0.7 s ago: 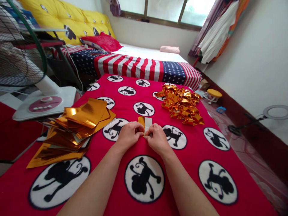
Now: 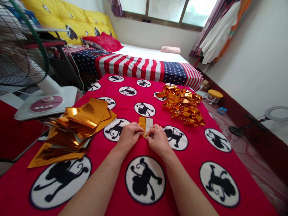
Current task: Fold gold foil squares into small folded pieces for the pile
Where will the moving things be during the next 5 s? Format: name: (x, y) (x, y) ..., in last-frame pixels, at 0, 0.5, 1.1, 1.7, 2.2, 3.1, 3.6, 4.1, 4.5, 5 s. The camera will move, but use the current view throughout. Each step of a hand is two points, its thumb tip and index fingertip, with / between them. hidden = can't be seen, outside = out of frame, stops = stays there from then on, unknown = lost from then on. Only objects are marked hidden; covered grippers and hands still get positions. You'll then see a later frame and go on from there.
right hand: (148, 137)/(147, 139) (148, 137)/(147, 139) (148, 137)/(146, 135) (146, 137)/(145, 138) (153, 140)/(150, 136) (147, 132)/(147, 132) (150, 131)/(148, 129) (150, 131)/(149, 131) stops

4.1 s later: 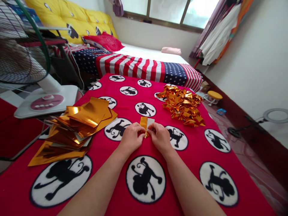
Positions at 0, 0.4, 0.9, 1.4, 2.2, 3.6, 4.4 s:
gold foil square with white back: (147, 125) (147, 126) (147, 124) (147, 125) (147, 125) (150, 126) (150, 137)
right hand: (150, 131)/(149, 130) (151, 131)/(150, 131) (152, 131)/(150, 131) (153, 129)/(153, 129) (156, 129)/(155, 129) (156, 128)/(154, 124) (147, 133)/(150, 131)

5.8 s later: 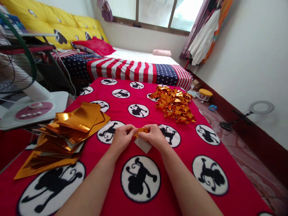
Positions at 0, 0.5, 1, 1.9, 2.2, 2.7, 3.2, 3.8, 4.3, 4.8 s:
gold foil square with white back: (143, 140) (141, 145) (138, 146) (144, 128) (144, 129) (146, 128) (141, 128) stops
left hand: (138, 129)/(136, 134) (138, 133)/(135, 139) (139, 130)/(138, 132) (135, 136)/(145, 129) (138, 134)/(143, 133) (139, 135)/(143, 131) (137, 133)/(141, 134) (135, 137)/(138, 137) (136, 137)/(137, 139) (135, 135)/(136, 139)
right hand: (139, 134)/(143, 137) (140, 134)/(139, 136) (142, 135)/(139, 135) (149, 124)/(152, 123) (148, 125)/(149, 126) (149, 126)/(148, 126) (146, 130)/(145, 128) (144, 137)/(141, 137) (143, 135)/(142, 137) (143, 134)/(143, 136)

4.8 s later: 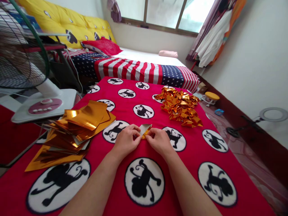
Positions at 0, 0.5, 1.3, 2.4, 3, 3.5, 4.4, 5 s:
left hand: (140, 136)/(140, 140) (141, 136)/(140, 139) (143, 136)/(144, 137) (143, 137)/(144, 136) (140, 135)/(144, 136) (136, 137)/(147, 137) (143, 138)/(146, 138) (135, 134)/(147, 134)
right hand: (148, 136)/(148, 138) (148, 136)/(148, 138) (147, 136)/(148, 137) (156, 132)/(152, 131) (150, 134)/(149, 133) (150, 131)/(146, 131) (146, 137)/(145, 130) (150, 135)/(144, 129)

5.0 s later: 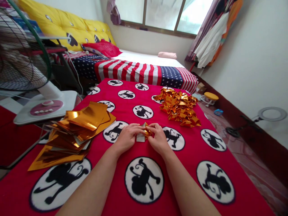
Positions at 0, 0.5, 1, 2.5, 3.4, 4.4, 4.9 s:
left hand: (135, 134)/(147, 134) (132, 133)/(145, 129) (137, 135)/(145, 133) (139, 137)/(148, 136) (145, 139)/(149, 137) (148, 142)/(151, 142) (147, 140)/(150, 139)
right hand: (150, 135)/(144, 130) (151, 131)/(142, 129) (152, 132)/(142, 129) (153, 138)/(143, 128) (154, 142)/(146, 126) (153, 137)/(147, 127) (152, 137)/(147, 127)

